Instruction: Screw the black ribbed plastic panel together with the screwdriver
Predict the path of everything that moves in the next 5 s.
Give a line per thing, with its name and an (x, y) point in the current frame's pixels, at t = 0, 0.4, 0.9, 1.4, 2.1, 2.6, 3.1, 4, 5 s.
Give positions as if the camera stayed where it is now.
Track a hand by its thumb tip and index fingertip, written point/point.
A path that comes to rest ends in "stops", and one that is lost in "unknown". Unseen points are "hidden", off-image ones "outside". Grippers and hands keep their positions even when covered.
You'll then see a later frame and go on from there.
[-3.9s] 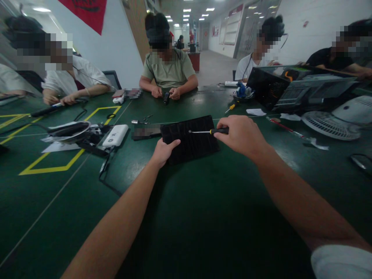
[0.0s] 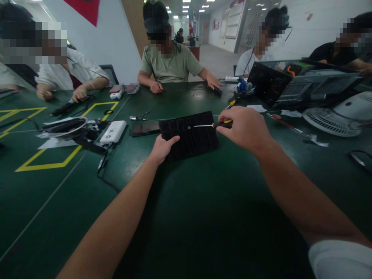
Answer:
yellow and black screwdriver: (219, 125) (217, 125) (214, 126) (214, 127) (213, 128) (213, 127) (213, 128) (215, 130) (214, 131)

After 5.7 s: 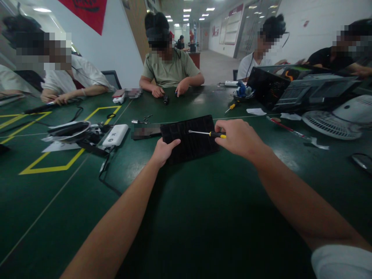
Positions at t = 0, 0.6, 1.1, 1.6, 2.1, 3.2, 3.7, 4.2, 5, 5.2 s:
right hand: (218, 138)/(217, 135) (215, 135)/(216, 133) (215, 131)/(218, 135) (218, 137)/(218, 135) (217, 137)/(218, 137) (217, 137)/(217, 134) (216, 136)/(218, 134) (215, 134)/(218, 135) (217, 137)/(218, 135) (216, 137)/(217, 135)

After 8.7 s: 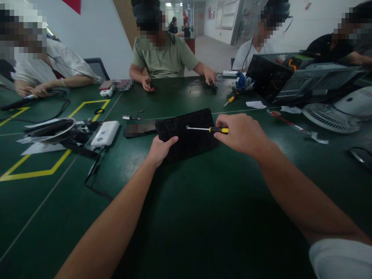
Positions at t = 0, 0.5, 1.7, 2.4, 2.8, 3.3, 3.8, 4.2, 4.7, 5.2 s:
black ribbed plastic panel: (187, 136) (186, 136) (187, 135) (187, 137) (204, 136) (227, 124) (261, 119) (272, 113) (272, 115) (272, 119)
yellow and black screwdriver: (216, 129) (214, 130) (230, 104) (260, 123) (288, 119) stops
short black plastic stand neck: hidden hidden hidden hidden hidden (215, 131) (246, 122) (244, 124) stops
left hand: (179, 138)/(174, 134) (179, 138)/(174, 134) (179, 138)/(174, 134) (180, 138)/(176, 134) (199, 161)/(195, 149) (193, 159)/(195, 146) (195, 158)/(195, 150) (195, 158)/(195, 151) (195, 158)/(195, 152) (191, 146)/(189, 140)
right hand: (217, 132)/(217, 129) (216, 134)/(216, 130) (227, 109)/(230, 106) (257, 123)/(262, 118) (200, 159)/(205, 136) (235, 143)/(229, 133) (260, 129)/(264, 120) (269, 126)/(270, 126) unknown

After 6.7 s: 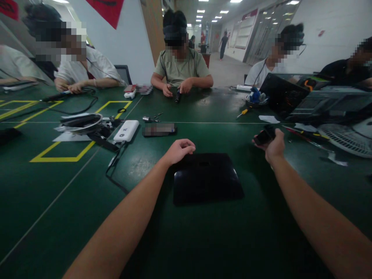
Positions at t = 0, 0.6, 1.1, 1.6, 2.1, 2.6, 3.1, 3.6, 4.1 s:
black ribbed plastic panel: (208, 177) (208, 177) (208, 177) (208, 177) (208, 177) (208, 177) (208, 177) (209, 176) (244, 160)
short black plastic stand neck: (245, 138) (223, 145) (209, 155) (206, 159) (207, 157) (207, 157) (209, 157) (210, 157) (211, 145)
left hand: (195, 149)/(194, 149) (196, 150)/(195, 150) (197, 150)/(195, 150) (197, 150)/(196, 149) (197, 148)/(195, 148) (200, 135)/(197, 135) (220, 169)/(217, 160) (214, 162)/(213, 161) (220, 144)/(215, 146)

